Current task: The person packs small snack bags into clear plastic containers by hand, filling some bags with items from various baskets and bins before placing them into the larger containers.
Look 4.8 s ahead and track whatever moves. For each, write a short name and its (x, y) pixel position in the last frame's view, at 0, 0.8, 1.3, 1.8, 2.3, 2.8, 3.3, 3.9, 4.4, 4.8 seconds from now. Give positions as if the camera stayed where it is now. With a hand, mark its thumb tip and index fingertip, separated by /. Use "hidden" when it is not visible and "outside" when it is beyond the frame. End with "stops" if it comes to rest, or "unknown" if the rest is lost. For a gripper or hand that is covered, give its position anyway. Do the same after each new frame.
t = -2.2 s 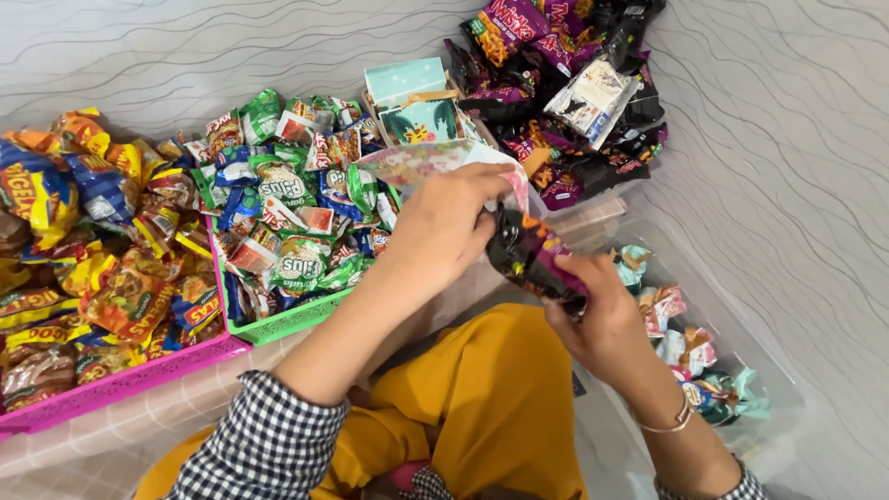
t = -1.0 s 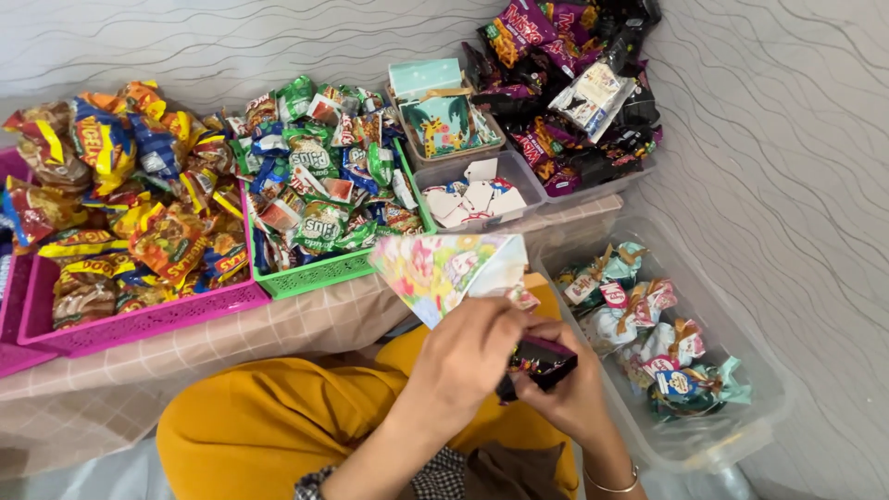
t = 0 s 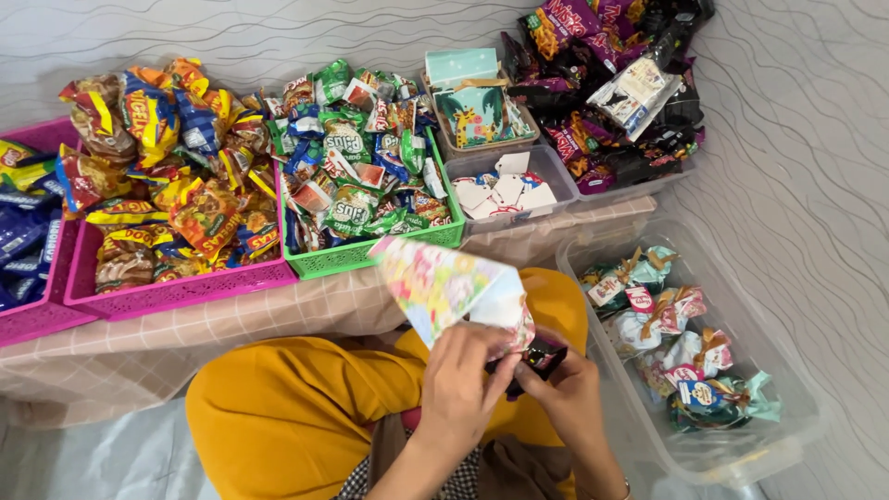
pastel floral gift bag with ribbon: (451, 289) (470, 298) (445, 310) (458, 311) (508, 289) (501, 298) (481, 329) (432, 349) (488, 356) (468, 289)
black and purple snack packet: (533, 364) (525, 359) (537, 353) (508, 362) hidden hidden hidden hidden (486, 338) hidden
left hand: (517, 352)/(506, 340) (493, 355)/(478, 345) (516, 372)/(511, 368) (496, 344)/(496, 335) (490, 370)/(489, 356) (517, 382)/(511, 366) (494, 358)/(498, 335) (541, 389)/(543, 380) (462, 321)/(461, 313) (440, 303)/(447, 300)
right hand: (514, 364)/(516, 337) (525, 357)/(526, 349) (511, 353)/(513, 348) (488, 372)/(492, 332) (532, 350)/(531, 339) (522, 367)/(557, 346) (520, 361)/(514, 343) (490, 375)/(481, 358) (499, 411)/(492, 348) (498, 310)/(491, 310)

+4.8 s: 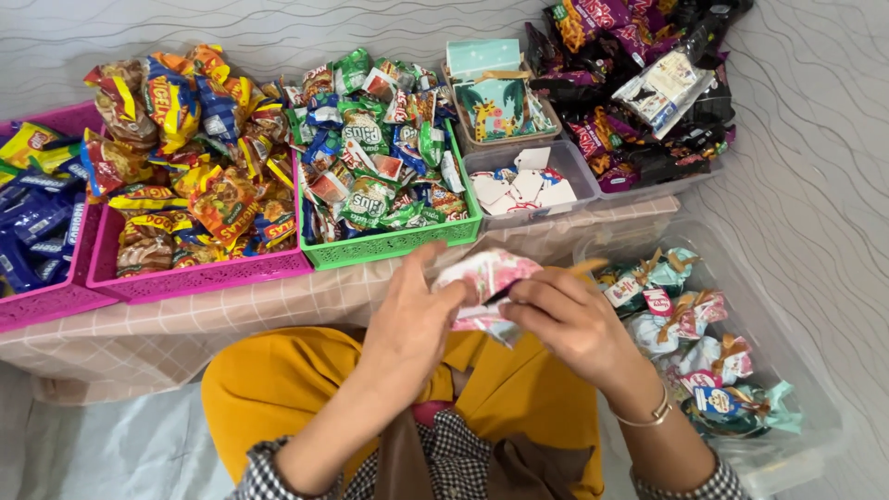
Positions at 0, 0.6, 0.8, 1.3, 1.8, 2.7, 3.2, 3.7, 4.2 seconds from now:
pastel floral gift bag with ribbon: (483, 289) (383, 128) (343, 136) (326, 161) (339, 167) (243, 137) (96, 154) (44, 216) (43, 246)
green snack packet: (408, 215) (408, 215) (408, 215) (406, 170) (402, 102) (266, 152) (122, 150) (71, 217) hidden
orange and yellow snack packet: (225, 204) (225, 204) (225, 204) (225, 204) (225, 204) hidden hidden hidden (53, 190)
left hand: (455, 303)/(462, 300) (351, 145)/(344, 118) (308, 137)/(316, 142) (288, 170)/(303, 125) (311, 158)/(325, 120) (217, 145)/(233, 101) (68, 149)/(61, 93) outside (6, 230)/(13, 180)
right hand: (514, 313)/(506, 312) (423, 145)/(423, 151) (380, 131)/(366, 129) (406, 214)/(403, 205) (407, 116)/(448, 55) (267, 188)/(261, 191) (98, 129)/(69, 134) (235, 212)/(220, 193) (49, 207)/(78, 159)

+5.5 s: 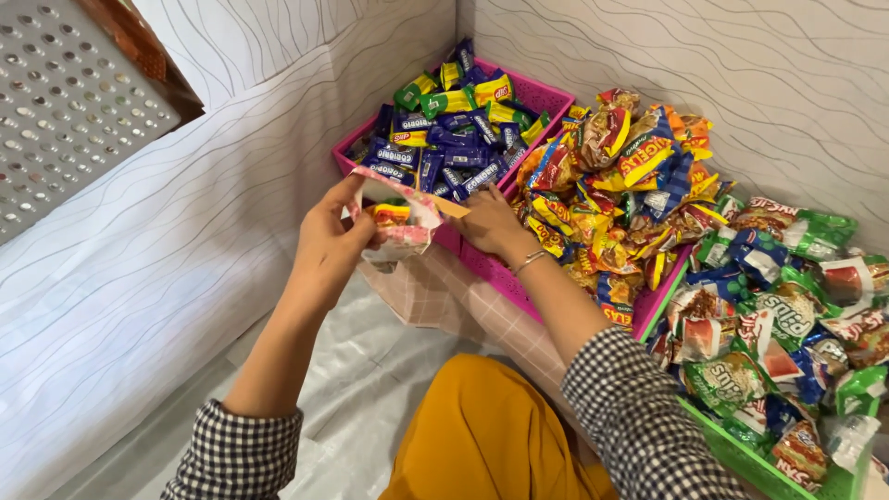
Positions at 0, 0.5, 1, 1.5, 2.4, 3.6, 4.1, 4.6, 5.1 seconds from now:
pastel floral gift bag with ribbon: (396, 222) (401, 230) (393, 234) (391, 235) (390, 250) (451, 320) (596, 423) outside outside
orange and yellow snack packet: (390, 215) (394, 225) (386, 229) (383, 231) (383, 244) (441, 307) (599, 434) hidden hidden
small blue cookie packet: hidden hidden hidden hidden hidden (479, 298) (611, 427) outside hidden
left hand: (366, 221)/(361, 171) (366, 231)/(362, 182) (359, 237)/(356, 186) (355, 237)/(353, 188) (352, 252)/(353, 207) (421, 312)/(438, 273) (579, 437)/(627, 390) outside outside
right hand: (450, 220)/(464, 220) (443, 223)/(455, 220) (446, 226)/(459, 226) (442, 207)/(454, 220) (448, 208)/(456, 205) (521, 301)/(496, 307) (618, 430)/(600, 410) outside outside

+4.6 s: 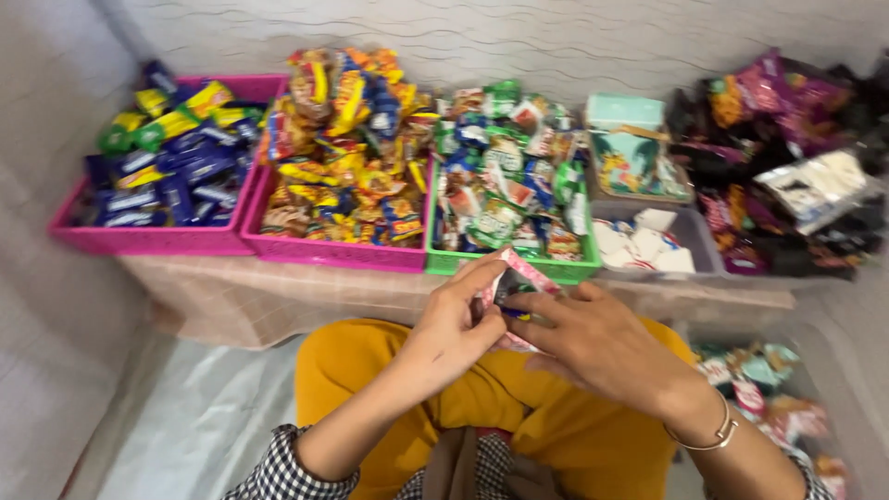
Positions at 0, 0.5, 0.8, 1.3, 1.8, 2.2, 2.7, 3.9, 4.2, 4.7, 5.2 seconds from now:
pastel floral gift bag with ribbon: (520, 299) (766, 347) (805, 367) (765, 363) (739, 366) (735, 374) (746, 380) (726, 389) (728, 394) (722, 373) (727, 372)
left hand: (494, 312)/(512, 266) (773, 336)/(813, 289) (808, 419)/(774, 311) (742, 356)/(725, 358) (730, 353)/(704, 370) (720, 351)/(725, 358) (733, 363)/(748, 346) (738, 359)/(749, 348) (744, 397)/(731, 365) (678, 333)/(661, 365) (701, 330)/(680, 368)
right hand: (523, 354)/(517, 332) (743, 392)/(734, 363) (811, 387)/(808, 330) (796, 405)/(807, 359) (749, 427)/(764, 398) (775, 412)/(761, 371) (774, 414)/(772, 381) (763, 384)/(730, 372) (765, 387)/(739, 360) (801, 364)/(802, 358) (727, 391)/(729, 387)

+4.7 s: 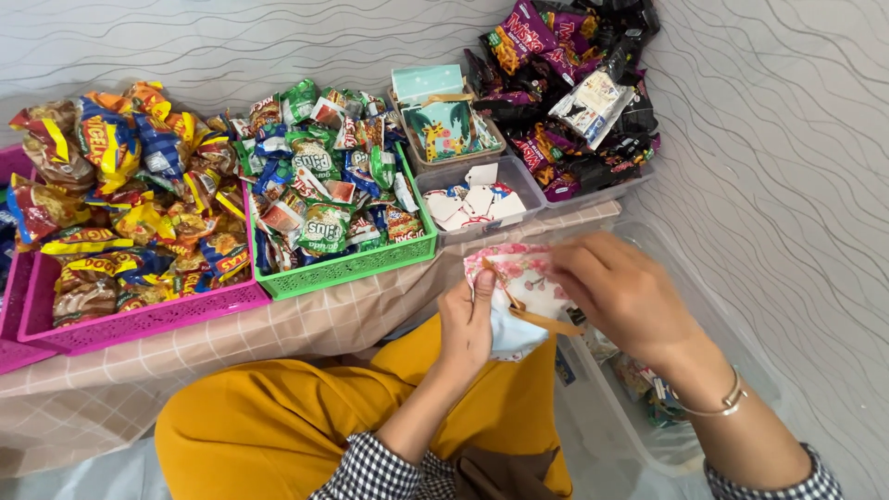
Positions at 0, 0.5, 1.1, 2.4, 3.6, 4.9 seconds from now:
pastel floral gift bag with ribbon: (517, 299) (522, 296) (524, 294) (543, 288) (529, 297) (538, 305)
left hand: (484, 275)/(486, 309) (497, 266)/(496, 306) (551, 327)/(535, 277) (524, 262)/(509, 260) (541, 314)/(530, 270) (534, 292)/(525, 305)
right hand: (554, 270)/(552, 265) (521, 314)/(517, 310) (554, 304)/(549, 312) (597, 273)/(603, 281) (552, 308)/(557, 295) (539, 310)/(565, 282)

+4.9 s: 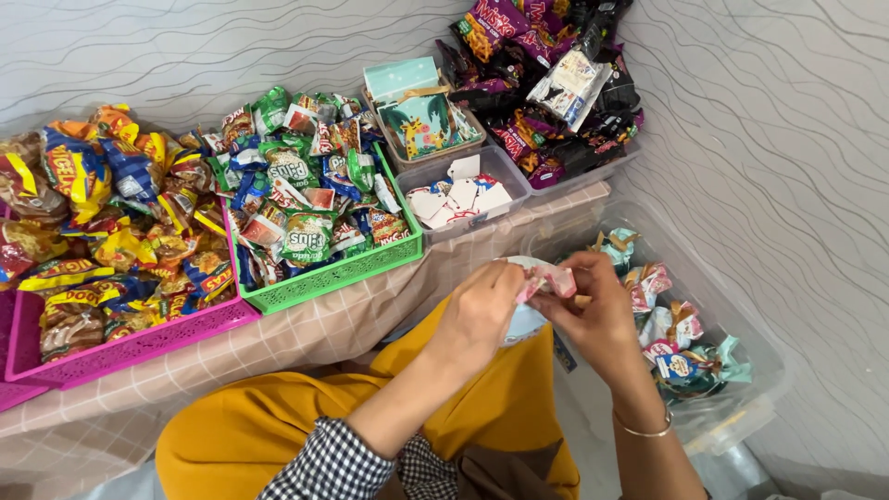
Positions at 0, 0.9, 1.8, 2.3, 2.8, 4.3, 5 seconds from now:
pastel floral gift bag with ribbon: (528, 296) (524, 295) (518, 281) (526, 278) (518, 273) (521, 288) (495, 332)
left hand: (522, 284)/(514, 298) (509, 277)/(507, 265) (528, 301)/(529, 307) (534, 313)/(533, 306) (507, 291)/(515, 279) (521, 277)/(523, 274) (466, 287)/(475, 292)
right hand: (531, 301)/(555, 270) (508, 351)/(523, 362) (547, 333)/(546, 354) (516, 359)/(520, 356) (543, 340)/(550, 338) (582, 309)/(570, 290) (532, 230)/(520, 226)

